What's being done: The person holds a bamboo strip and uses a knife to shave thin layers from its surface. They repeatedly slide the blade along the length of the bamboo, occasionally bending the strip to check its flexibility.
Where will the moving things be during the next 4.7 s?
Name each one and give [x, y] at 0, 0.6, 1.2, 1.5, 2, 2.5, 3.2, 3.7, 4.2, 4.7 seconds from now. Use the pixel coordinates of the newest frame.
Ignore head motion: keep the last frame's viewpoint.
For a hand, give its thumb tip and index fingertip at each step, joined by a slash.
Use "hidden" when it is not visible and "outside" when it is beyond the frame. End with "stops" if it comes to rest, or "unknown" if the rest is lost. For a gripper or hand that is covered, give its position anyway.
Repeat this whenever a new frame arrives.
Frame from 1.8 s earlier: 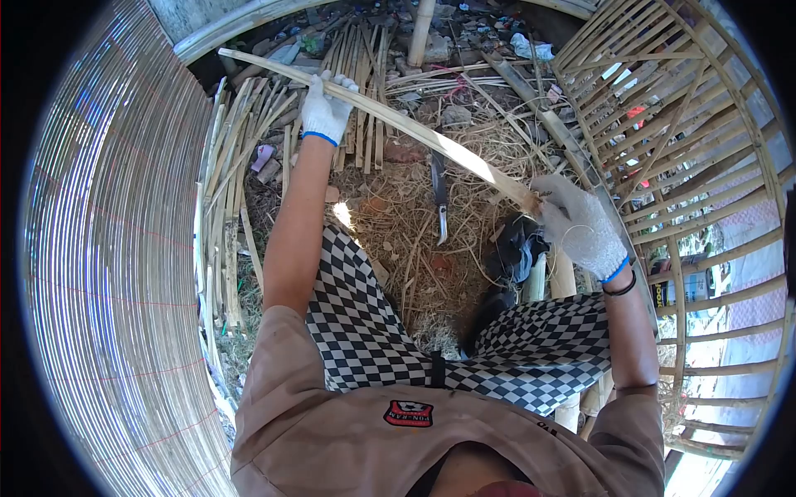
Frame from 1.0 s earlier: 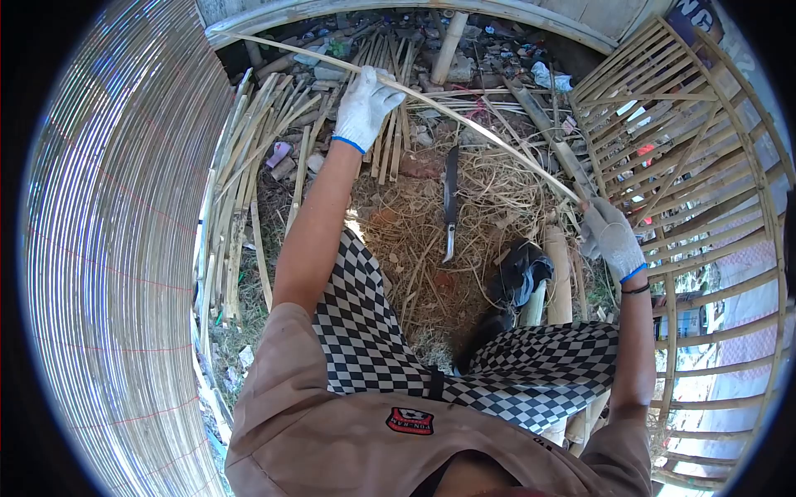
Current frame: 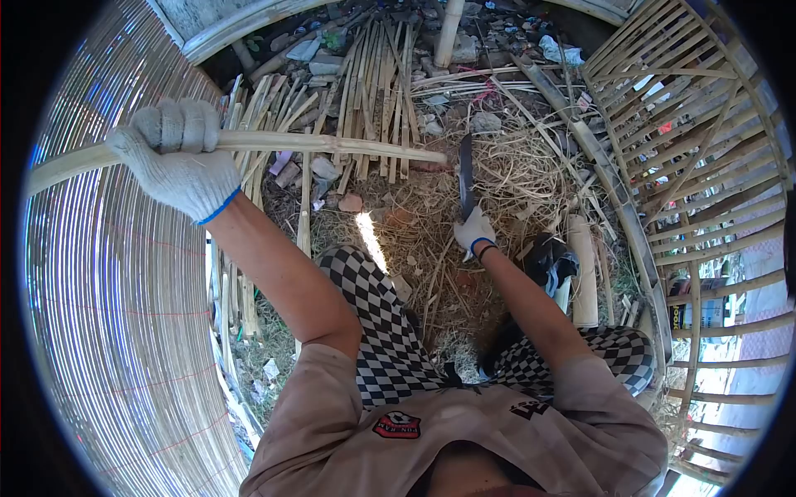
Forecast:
flat bamboo strip: [267, 140] [291, 74] [274, 92] [323, 93] [364, 105] [365, 101] [382, 96] [391, 98] [359, 73] [317, 76]
long dark-bladed knife: [466, 199] [465, 189] [455, 148] [450, 121] [466, 126] [470, 135] [507, 110] [475, 119] [466, 136] [508, 164]
left hand: [107, 142]/[158, 164] [288, 57]/[315, 63] [224, 43]/[268, 74] [280, 54]/[311, 82] [294, 62]/[311, 53] [323, 75]/[338, 64] [330, 55]/[368, 84] [355, 52]/[368, 92] [402, 51]/[413, 75] [299, 34]/[327, 42]
right hand: [459, 224]/[477, 215] [462, 212]/[459, 212] [439, 189]/[440, 185] [440, 179]/[449, 168] [455, 167]/[458, 157] [460, 179]/[462, 166] [474, 158]/[480, 154] [454, 174]/[459, 170] [446, 189]/[453, 183] [479, 191]/[490, 189]

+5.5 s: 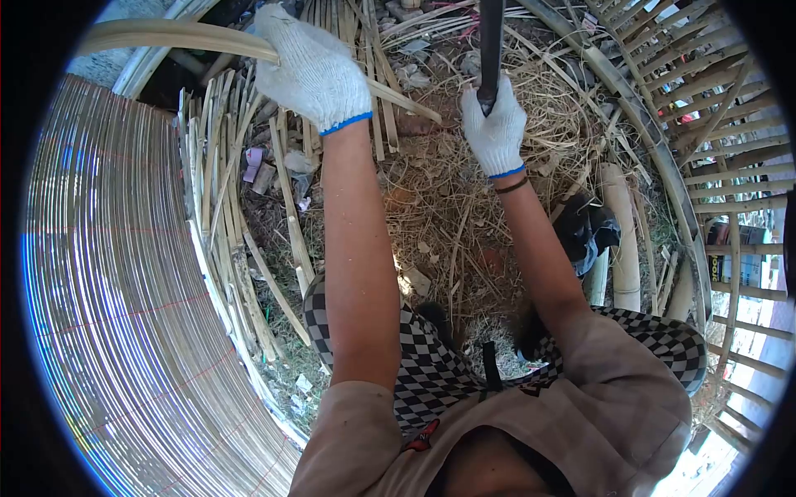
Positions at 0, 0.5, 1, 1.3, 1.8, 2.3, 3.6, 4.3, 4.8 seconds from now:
long dark-bladed knife: [490, 62] [443, 86] [503, 57] [443, 115] [498, 52] [465, 67] [438, 106] [446, 72] [449, 93]
left hand: [271, 14]/[304, 33] [275, 19]/[305, 33] [256, 31]/[286, 37] [264, 26]/[292, 35] [276, 22]/[298, 27] [267, 37]/[278, 28] [294, 25]/[294, 28] [277, 20]/[295, 31] [277, 16]/[299, 34]
right hand: [465, 89]/[481, 92] [446, 127]/[459, 120] [478, 74]/[490, 70] [446, 147]/[458, 146] [469, 88]/[482, 89] [449, 106]/[458, 106] [446, 138]/[450, 132] [450, 112]/[456, 107] [450, 136]/[455, 130]

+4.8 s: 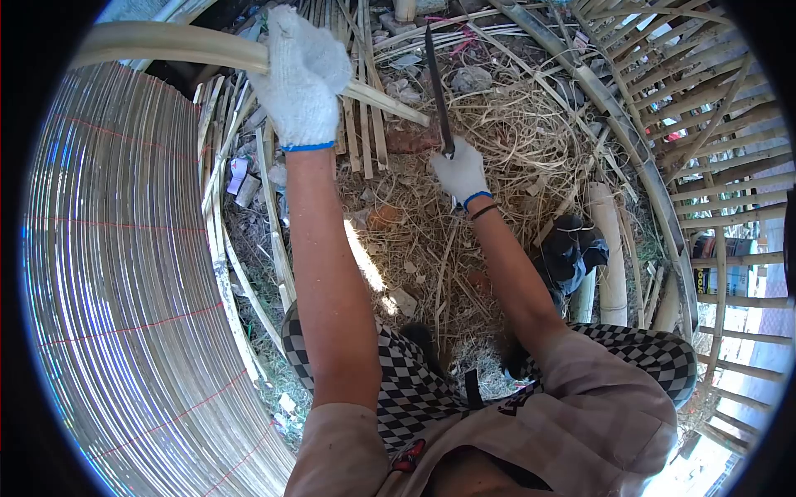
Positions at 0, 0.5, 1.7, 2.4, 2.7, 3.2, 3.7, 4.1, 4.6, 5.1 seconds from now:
flat bamboo strip: [286, 65] [281, 69] [275, 67] outside [413, 78] hidden [577, 496] [630, 489] [405, 221] [374, 200]
long dark-bladed knife: [442, 109] [434, 115] [428, 114] [448, 349] stops
left hand: [272, 18]/[293, 39] [273, 34]/[274, 37] [268, 26]/[285, 40] outside outside unknown
right hand: [438, 154]/[444, 147] [432, 155]/[437, 150] [430, 161]/[438, 155] [459, 192]/[486, 137] [510, 335]/[461, 345] unknown

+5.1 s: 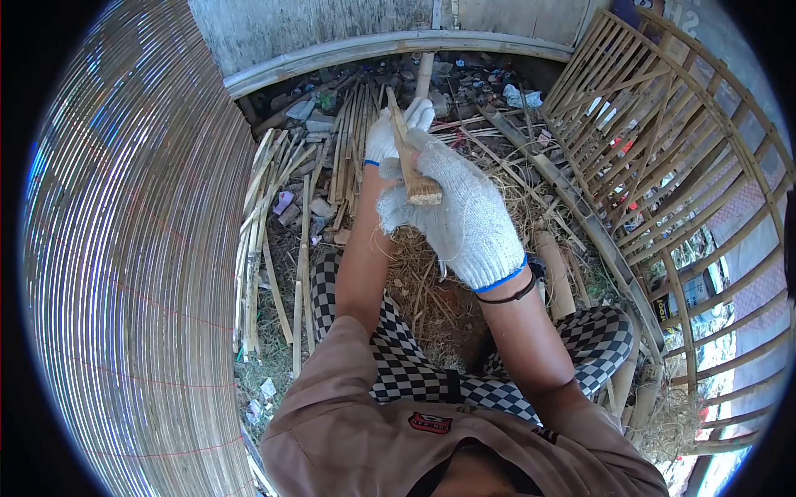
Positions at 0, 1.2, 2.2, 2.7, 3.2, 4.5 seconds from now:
flat bamboo strip: [403, 143] [400, 138] [402, 162] [372, 126] hidden hidden
long dark-bladed knife: [443, 265] [443, 265] [443, 265] [443, 265] [428, 227] [432, 225]
left hand: [383, 108]/[418, 100] [378, 117]/[410, 103] [388, 123]/[410, 123] [330, 125]/[343, 126] [260, 166]/[272, 164] [303, 339]/[305, 350]
right hand: [428, 157]/[403, 137] [424, 141]/[400, 134] [423, 207]/[405, 184] [373, 147]/[369, 159] [424, 260]/[424, 259] [430, 238]/[427, 242]

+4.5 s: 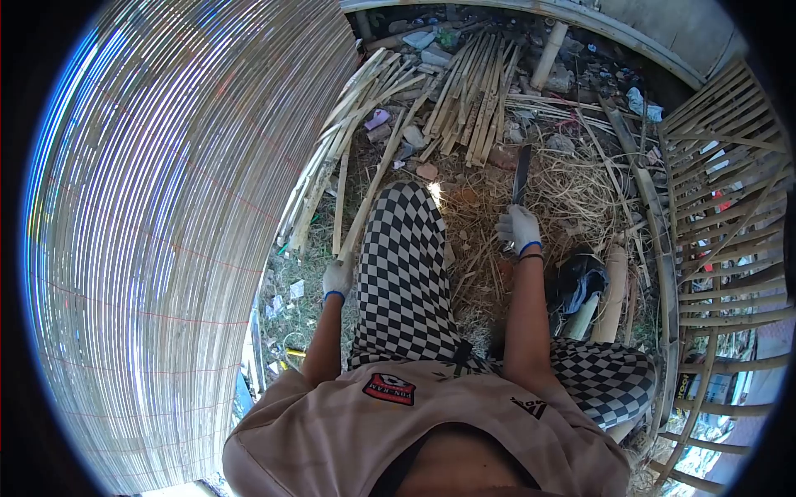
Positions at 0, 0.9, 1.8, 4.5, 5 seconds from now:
long dark-bladed knife: [519, 193] [528, 204] [528, 204] hidden [561, 148]
rough bamboo strip with node: [379, 174] [606, 68] [567, 31] hidden outside
left hand: [349, 256]/[346, 266] [507, 108]/[502, 88] unknown
right hand: [512, 204]/[508, 207] [625, 55]/[611, 59] [536, 171]/[548, 176] unknown

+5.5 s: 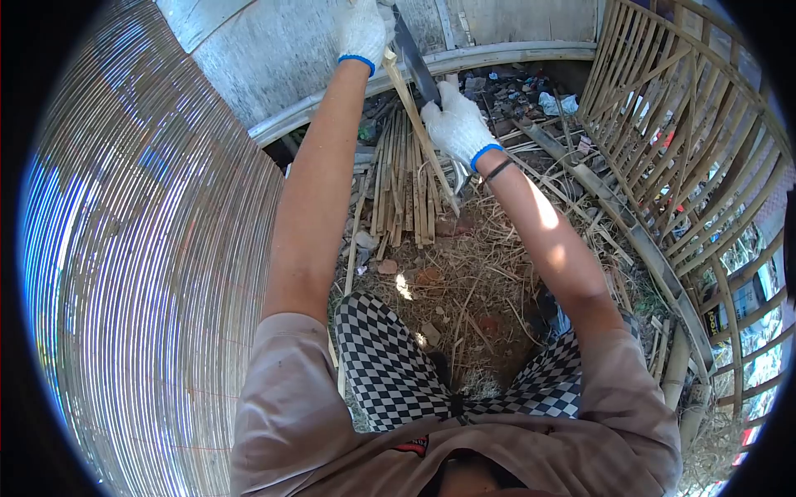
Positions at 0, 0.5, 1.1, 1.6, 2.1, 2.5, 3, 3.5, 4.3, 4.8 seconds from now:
long dark-bladed knife: [425, 84] [421, 57] [415, 90] [442, 65] [442, 161] [428, 81] [418, 72] [395, 80] [419, 106] [420, 118]
rough bamboo strip with node: [400, 87] [407, 66] [399, 87] [421, 84] [407, 72] [397, 63] [394, 60] [377, 74] [391, 93] [375, 90]
left hand: outside/[381, 7] outside/[398, 1] outside/[378, 12] outside/[413, 11] outside/[419, 5] outside/[393, 4] outside outside/[350, 2] outside/[352, 2] outside/[317, 12]
right hand: [430, 106]/[436, 104] [419, 77]/[430, 73] [419, 113]/[425, 110] [430, 78]/[442, 76] [423, 90]/[440, 81] [423, 121]/[431, 109] [413, 115]/[420, 104] [396, 117]/[399, 112] [410, 146]/[416, 140] [421, 159]/[426, 152]

